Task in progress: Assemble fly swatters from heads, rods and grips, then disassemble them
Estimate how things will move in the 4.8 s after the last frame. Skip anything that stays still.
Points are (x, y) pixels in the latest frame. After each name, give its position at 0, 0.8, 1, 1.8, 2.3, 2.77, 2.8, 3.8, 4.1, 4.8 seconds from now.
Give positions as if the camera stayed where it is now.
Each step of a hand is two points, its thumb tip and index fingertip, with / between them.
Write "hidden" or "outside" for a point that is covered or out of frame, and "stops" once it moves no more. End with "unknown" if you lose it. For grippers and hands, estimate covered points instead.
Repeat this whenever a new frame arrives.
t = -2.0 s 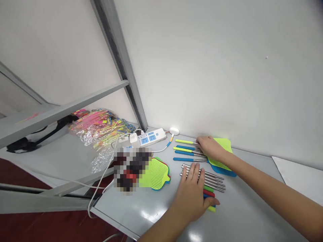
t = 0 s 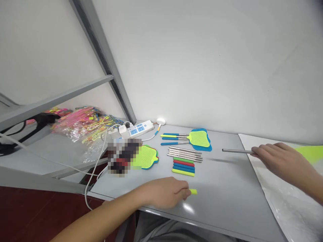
lime green swatter head: (312, 154) (263, 175) (252, 169) (211, 177) (197, 175) (197, 175) (199, 176) (180, 224) (155, 206) (149, 163)
lime green handle grip: (190, 192) (186, 176) (187, 175) (185, 176) stops
silver metal rod: (242, 151) (216, 176) (218, 182) (244, 155) (224, 153) (227, 153) (231, 154) (263, 235) (268, 217) (162, 144)
left hand: (190, 192)/(183, 201) (180, 175)/(184, 178) (184, 175)/(186, 176) (182, 177)/(182, 161) (181, 178)/(180, 160) (181, 178)/(181, 161) (181, 178)/(181, 161) (165, 215)/(162, 202) (140, 213)/(140, 207) (132, 181)/(136, 168)
right hand: (253, 153)/(255, 154) (237, 184)/(223, 173) (234, 183)/(225, 174) (223, 163)/(222, 163) (205, 160)/(207, 160) (207, 162)/(209, 161) (209, 162)/(210, 162) (221, 223)/(216, 219) (217, 208)/(214, 209) (156, 158)/(160, 164)

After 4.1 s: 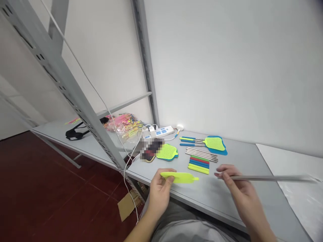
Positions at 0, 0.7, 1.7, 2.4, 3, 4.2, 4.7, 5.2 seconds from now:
lime green swatter head: (178, 177) (174, 154) (167, 152) stops
silver metal rod: (265, 178) (186, 138) (197, 146) (200, 148) stops
lime green swatter head: (215, 143) (215, 143) (215, 143) (215, 143) (215, 143) (234, 152) (223, 155) (220, 155)
lime green handle grip: (187, 139) (187, 139) (187, 139) (187, 139) (187, 139) (245, 116) (248, 127) (244, 131)
silver metal rod: (199, 141) (199, 141) (199, 141) (199, 141) (199, 141) (240, 131) (236, 139) (230, 142)
left hand: (170, 173)/(169, 172) (160, 161)/(163, 152) (177, 156)/(180, 152) (194, 152)/(190, 143) (193, 148)/(189, 141) stops
right hand: (226, 175)/(225, 180) (179, 146)/(181, 152) (203, 147)/(204, 151) (211, 148)/(207, 151) (225, 154)/(220, 152) (233, 124)/(233, 130) (233, 131)/(230, 137) (228, 134)/(225, 140)

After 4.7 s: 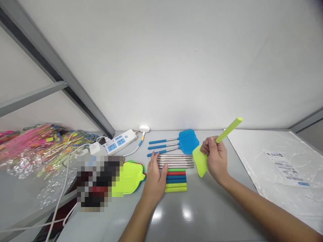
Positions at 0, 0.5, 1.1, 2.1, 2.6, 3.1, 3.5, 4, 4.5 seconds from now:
lime green swatter head: (200, 161) (197, 165) (204, 164) (221, 184) (252, 202) (232, 203) (226, 204) (225, 205) (234, 218)
lime green handle grip: (229, 130) (225, 138) (245, 138) (256, 168) (184, 197) (193, 157) (190, 155) (190, 154) (197, 161)
silver metal rod: (213, 143) (208, 150) (221, 150) (211, 181) (205, 197) (205, 168) (200, 167) (200, 166) (208, 175)
left hand: (165, 165)/(159, 153) (164, 166)/(159, 154) (162, 166)/(157, 154) (163, 192)/(165, 179) (169, 203)/(176, 193) (166, 169)/(158, 156) (167, 165)/(158, 152) (164, 164)/(157, 154) (163, 182)/(150, 166)
right hand: (211, 138)/(208, 146) (206, 145)/(203, 153) (220, 145)/(216, 151) (230, 172)/(226, 178) (198, 206)/(201, 203) (204, 168)/(197, 155) (196, 165)/(189, 155) (195, 164)/(189, 156) (201, 174)/(194, 168)

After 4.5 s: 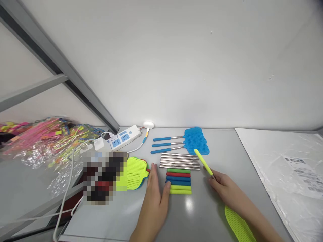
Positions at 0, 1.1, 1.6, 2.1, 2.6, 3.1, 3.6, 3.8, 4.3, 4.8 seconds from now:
lime green swatter head: (241, 225) (235, 235) outside (284, 221) (266, 219) (280, 183) outside outside outside outside
lime green handle grip: (203, 162) (201, 174) (195, 237) outside outside outside hidden hidden outside outside
silver metal rod: (215, 178) (210, 184) hidden hidden hidden hidden outside (287, 191) (235, 212) outside
left hand: (166, 182)/(153, 165) (171, 185)/(161, 166) (183, 213)/(184, 189) (190, 224)/(177, 228) (181, 203)/(181, 201) (209, 199)/(197, 196) outside outside (186, 213)/(191, 206) (181, 201)/(183, 202)
right hand: (208, 177)/(199, 169) (204, 184)/(197, 170) (203, 215)/(201, 219) (212, 216)/(218, 226) (194, 210)/(207, 220) (221, 187)/(227, 196) outside outside/(291, 188) (256, 231)/(254, 224) outside

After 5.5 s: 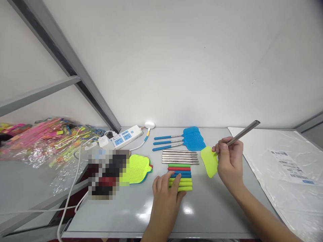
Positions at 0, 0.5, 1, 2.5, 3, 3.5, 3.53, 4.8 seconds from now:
lime green swatter head: (209, 161) (203, 159) (210, 162) (229, 220) (206, 211) (177, 223) (176, 223) (174, 240)
silver metal rod: (239, 136) (230, 134) (252, 138) (318, 216) (296, 223) outside outside outside
left hand: (180, 189)/(181, 176) (179, 189)/(180, 176) (182, 191)/(180, 176) (192, 216)/(191, 202) (191, 219)/(195, 208) (176, 238)/(171, 206) (175, 240)/(170, 207) outside
right hand: (222, 145)/(223, 142) (214, 141)/(214, 139) (229, 146)/(230, 144) (295, 205)/(277, 202) (273, 209)/(264, 214) (245, 233)/outside (242, 232)/(232, 240) outside

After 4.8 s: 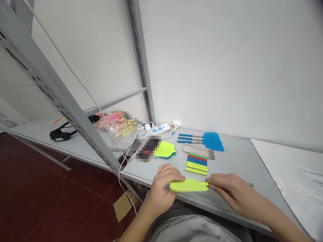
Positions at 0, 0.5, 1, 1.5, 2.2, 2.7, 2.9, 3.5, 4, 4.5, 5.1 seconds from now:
lime green swatter head: (188, 186) (174, 168) (173, 168) (165, 151) (164, 150) stops
silver metal rod: (231, 184) (245, 152) (199, 153) (187, 145) (199, 142) (213, 146) (202, 146) (218, 124) (210, 139) (199, 143) (199, 143)
left hand: (184, 186)/(186, 185) (171, 160)/(172, 171) (169, 155)/(172, 159) (163, 163)/(164, 153) (170, 160)/(173, 153) (198, 145)/(201, 145) (194, 141)/(193, 144) (204, 137)/(204, 133) (197, 136)/(198, 138) (209, 150)/(204, 141) (207, 155)/(200, 142)
right hand: (211, 186)/(207, 193) (229, 162)/(214, 156) (187, 160)/(178, 156) (180, 149)/(170, 146) (182, 149)/(187, 150) (203, 149)/(201, 152) (206, 148)/(206, 152) (214, 127)/(211, 128) (216, 138)/(215, 141) (210, 144)/(207, 146) (205, 151)/(202, 145)

